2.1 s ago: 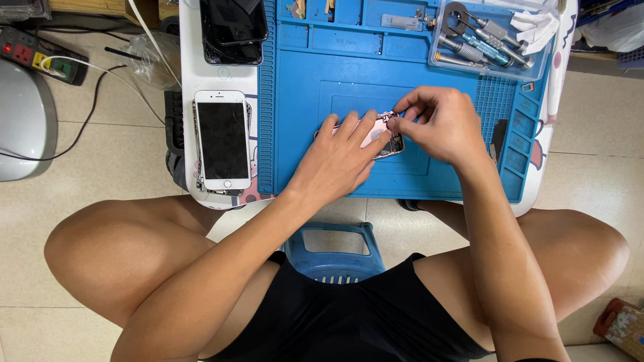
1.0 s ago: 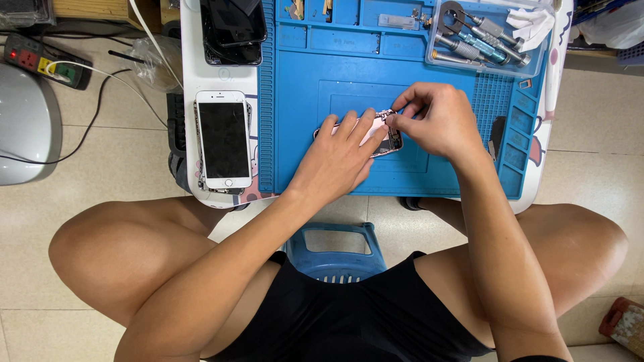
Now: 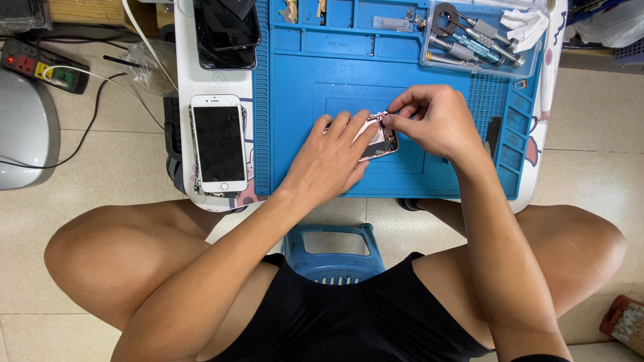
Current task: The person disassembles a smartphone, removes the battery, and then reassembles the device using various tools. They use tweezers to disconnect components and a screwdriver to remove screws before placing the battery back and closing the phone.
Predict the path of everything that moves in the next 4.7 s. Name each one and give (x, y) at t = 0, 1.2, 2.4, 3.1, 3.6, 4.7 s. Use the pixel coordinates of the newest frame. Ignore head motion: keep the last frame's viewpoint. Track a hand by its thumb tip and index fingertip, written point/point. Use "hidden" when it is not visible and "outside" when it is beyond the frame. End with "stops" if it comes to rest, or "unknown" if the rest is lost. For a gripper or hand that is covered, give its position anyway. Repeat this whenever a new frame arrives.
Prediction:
opened pink smartphone chassis: (358, 140) (376, 159) stops
curved metal tweezers: hidden (442, 137) (418, 145) stops
left hand: (367, 162)/(376, 128) (393, 175)/(374, 137) (377, 163)/(377, 131) stops
right hand: (389, 121)/(391, 111) (436, 135)/(433, 127) (405, 139)/(403, 134) stops

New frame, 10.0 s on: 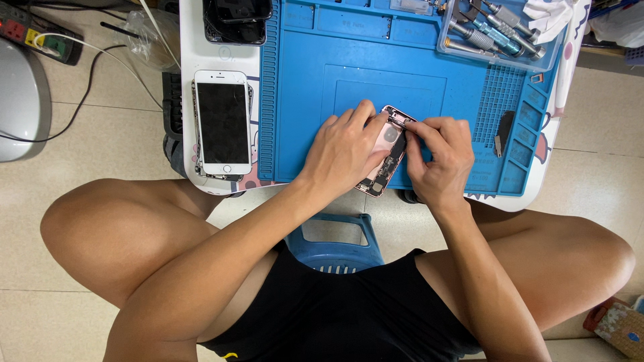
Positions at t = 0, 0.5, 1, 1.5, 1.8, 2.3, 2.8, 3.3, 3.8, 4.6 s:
curved metal tweezers: (420, 138) (420, 138) (422, 140) (423, 137) (423, 139) (437, 140) (432, 138) (449, 127) (457, 127) (427, 136)
left hand: (382, 153)/(384, 118) (381, 154)/(385, 118) (382, 154)/(385, 118) (383, 153)/(385, 118) (383, 153)/(385, 118) (385, 148)/(387, 115) (393, 118)/(394, 120) outside/(305, 6) outside (377, 140)/(380, 121)
right hand: (412, 129)/(407, 126) (411, 129)/(407, 127) (413, 132)/(410, 129) (413, 133)/(412, 126) (415, 130)/(409, 126) (419, 130)/(417, 126) (418, 134)/(418, 126) (440, 124)/(438, 115) (448, 125)/(447, 117) (415, 129)/(413, 124)

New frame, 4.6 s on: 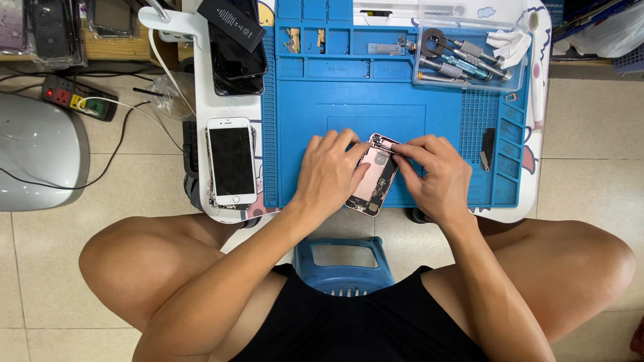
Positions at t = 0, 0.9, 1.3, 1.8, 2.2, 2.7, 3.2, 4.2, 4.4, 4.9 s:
curved metal tweezers: (409, 158) (406, 160) (410, 169) (404, 169) (402, 171) (405, 167) (414, 183) (428, 169) (428, 152) (419, 153)
left hand: (367, 165)/(367, 148) (365, 166)/(366, 148) (363, 171)/(362, 166) (368, 177)/(365, 166) (367, 182)/(366, 167) (364, 181)/(364, 169) (384, 171)/(386, 161) (387, 173)/(386, 154) (365, 174)/(362, 150) (370, 178)/(368, 147)
right hand: (398, 152)/(395, 148) (396, 152)/(394, 150) (393, 161)/(390, 158) (390, 162)/(386, 156) (388, 164)/(386, 158) (390, 163)/(387, 154) (411, 168)/(400, 178) (413, 162)/(413, 157) (417, 147)/(415, 141) (403, 146)/(402, 140)

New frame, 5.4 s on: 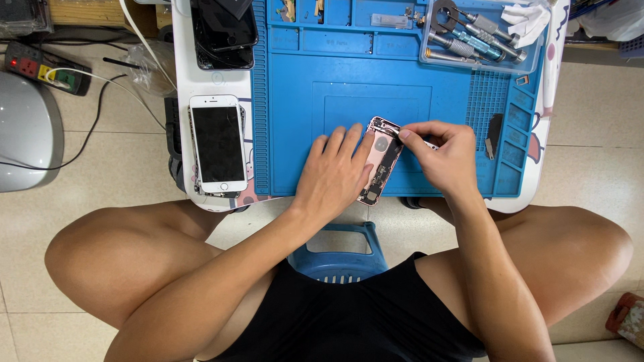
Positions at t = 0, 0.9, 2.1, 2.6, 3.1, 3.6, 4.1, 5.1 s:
curved metal tweezers: (420, 140) (419, 139) (418, 147) (417, 147) (416, 148) (415, 146) (415, 146) (444, 130)
right hand: (403, 132)/(402, 127) (403, 133)/(402, 127) (406, 135)/(403, 140) (408, 136)/(403, 143) (406, 137)/(403, 143) (405, 136)/(400, 144) (405, 137)/(400, 145) (433, 125)/(436, 122)

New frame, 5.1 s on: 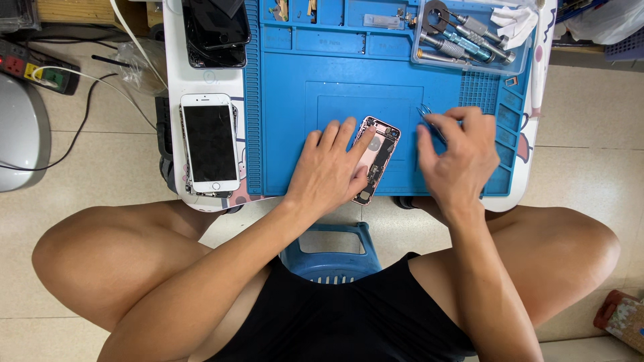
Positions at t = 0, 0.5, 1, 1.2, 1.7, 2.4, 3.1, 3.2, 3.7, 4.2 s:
left hand: (363, 170)/(374, 128) (362, 173)/(371, 133) (358, 158)/(366, 133) stops
right hand: (425, 124)/(429, 121) (378, 129)/(378, 132) stops

